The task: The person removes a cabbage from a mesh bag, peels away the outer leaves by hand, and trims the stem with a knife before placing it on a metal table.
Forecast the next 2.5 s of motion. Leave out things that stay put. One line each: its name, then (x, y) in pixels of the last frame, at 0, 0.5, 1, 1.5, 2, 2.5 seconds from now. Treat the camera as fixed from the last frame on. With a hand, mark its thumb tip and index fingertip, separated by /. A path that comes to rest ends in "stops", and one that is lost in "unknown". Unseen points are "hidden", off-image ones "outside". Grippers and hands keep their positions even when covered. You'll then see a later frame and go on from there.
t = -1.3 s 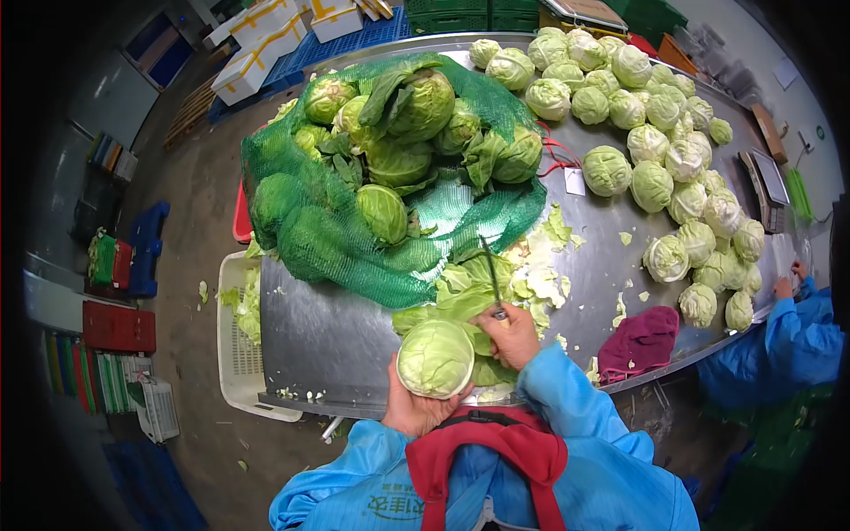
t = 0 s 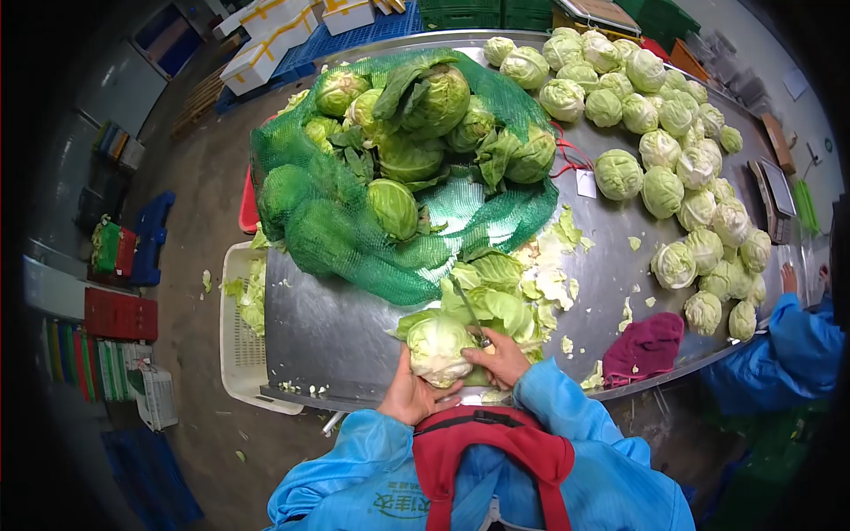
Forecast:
pale green cabbage: (440, 349) (437, 338) (448, 336) (430, 346) (437, 344) (413, 359)
small dark-bladed knife: (469, 309) (443, 334) (483, 280) (480, 309) (477, 339) (487, 334)
left hand: (405, 342)/(448, 349) (450, 355)/(410, 322) (454, 358)/(416, 310) (421, 340)/(406, 335) (434, 338)/(407, 332) (406, 353)/(392, 344)
right hand: (463, 353)/(469, 328) (467, 355)/(469, 319) (483, 290)/(479, 276) (460, 348)/(479, 313) (463, 349)/(470, 334) (475, 343)/(475, 338)

